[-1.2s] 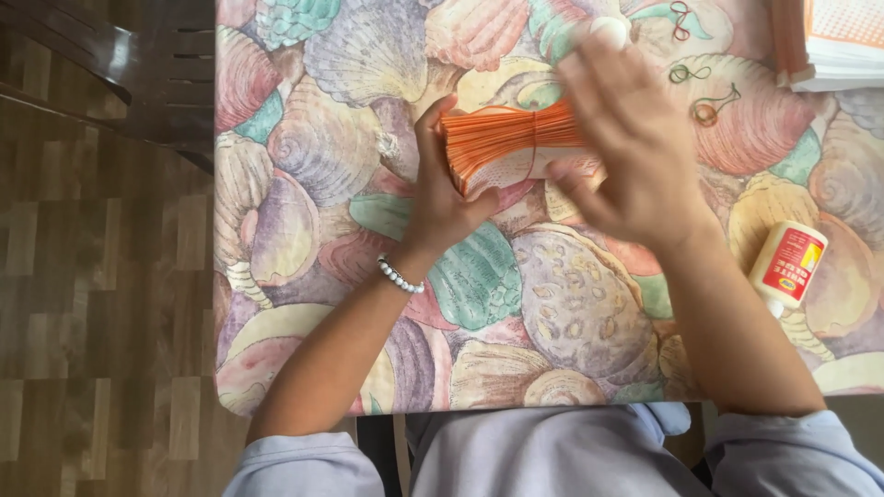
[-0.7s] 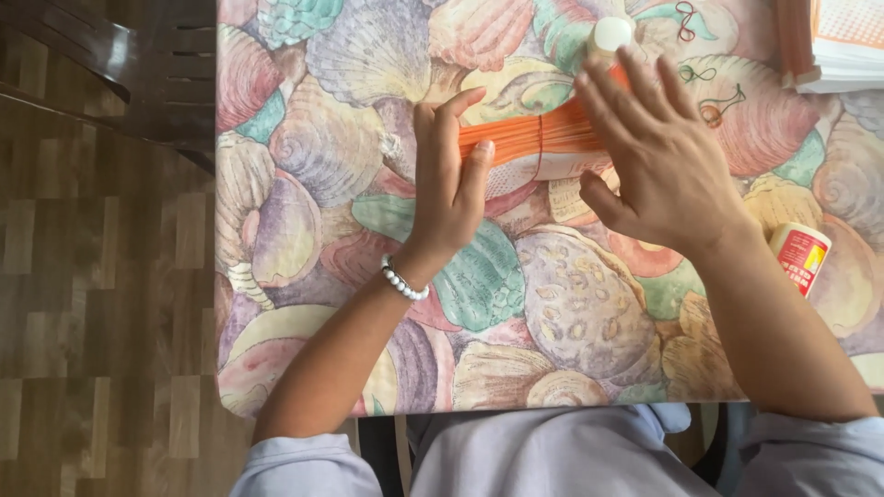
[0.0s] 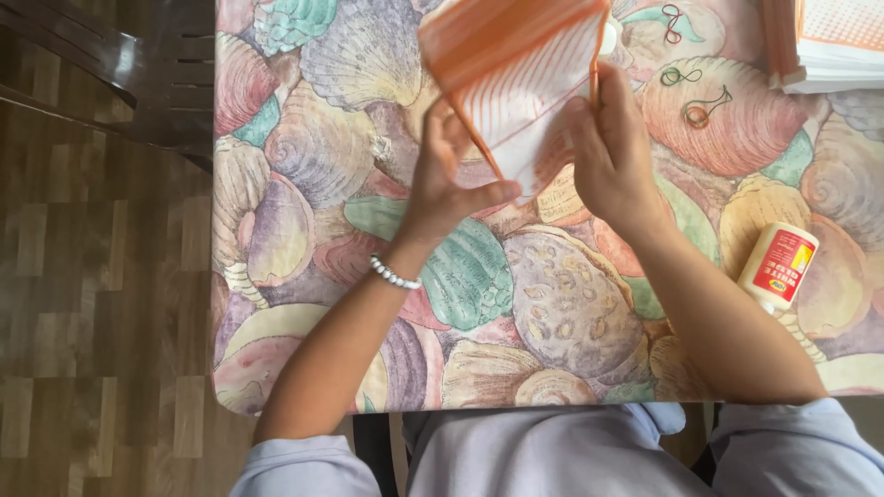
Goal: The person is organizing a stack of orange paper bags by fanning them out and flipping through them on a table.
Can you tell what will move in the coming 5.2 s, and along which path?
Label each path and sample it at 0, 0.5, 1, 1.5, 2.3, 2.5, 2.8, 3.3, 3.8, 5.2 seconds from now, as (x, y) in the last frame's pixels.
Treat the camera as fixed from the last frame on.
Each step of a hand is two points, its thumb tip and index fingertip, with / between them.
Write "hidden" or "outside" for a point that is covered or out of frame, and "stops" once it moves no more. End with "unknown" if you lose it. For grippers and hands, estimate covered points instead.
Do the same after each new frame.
banded stack of orange and white paper bags: (522, 97) (510, 121) (508, 131) (549, 123) (476, 148) (460, 156) (483, 149) (482, 155) (511, 128) (499, 169)
left hand: (514, 180)/(459, 92) (505, 166)/(496, 126) (490, 145)/(488, 125) (524, 184)/(502, 159) (477, 204)/(440, 126) (469, 195)/(426, 132) (477, 205)/(441, 114) (422, 164)/(442, 148) (483, 136)/(469, 131) (486, 169)/(481, 136)
right hand: (578, 105)/(568, 81) (506, 171)/(509, 136) (512, 178)/(509, 147) (551, 126)/(544, 102) (456, 212)/(439, 132) (472, 193)/(436, 136) (511, 196)/(511, 64) (534, 154)/(527, 135) (561, 171)/(574, 24) (503, 182)/(500, 156)

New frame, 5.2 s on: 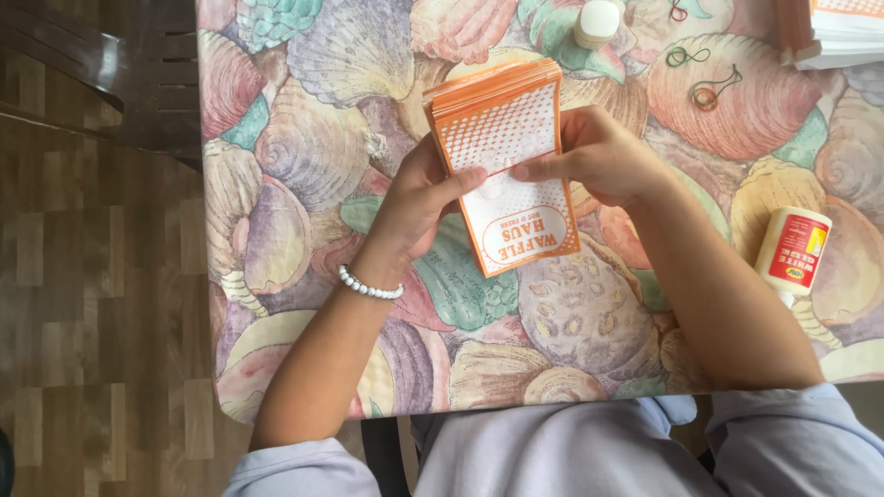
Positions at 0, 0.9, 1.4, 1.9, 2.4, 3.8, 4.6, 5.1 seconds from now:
banded stack of orange and white paper bags: (501, 166) (499, 147) (508, 140) (479, 115) (533, 132) (527, 135) (521, 124) (515, 124)
left hand: (488, 166)/(482, 131) (470, 174)/(466, 142) (460, 164)/(441, 115) (458, 149)/(454, 165) (485, 187)/(414, 76) (487, 171)/(459, 121) (498, 176)/(458, 111) (478, 167)/(460, 134)
right hand: (506, 179)/(502, 152) (552, 164)/(515, 141) (549, 154)/(519, 125) (550, 186)/(517, 104) (608, 142)/(590, 53) (558, 150)/(551, 84) (491, 182)/(468, 96) (519, 140)/(512, 101)

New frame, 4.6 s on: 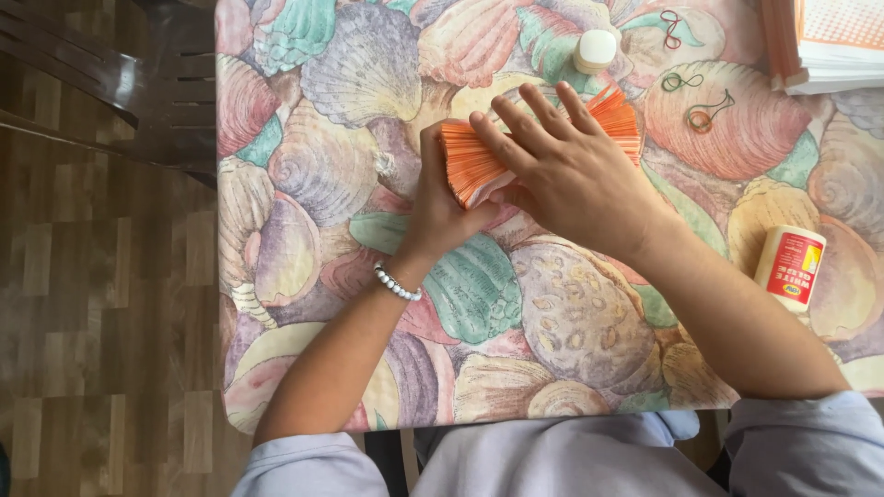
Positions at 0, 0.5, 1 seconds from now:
banded stack of orange and white paper bags: (525, 145) (519, 145) (447, 109)
left hand: (503, 194)/(465, 133) (484, 185)/(467, 153) (424, 119)/(418, 95)
right hand: (496, 199)/(474, 119) (523, 160)/(516, 123) (481, 76)/(470, 84)

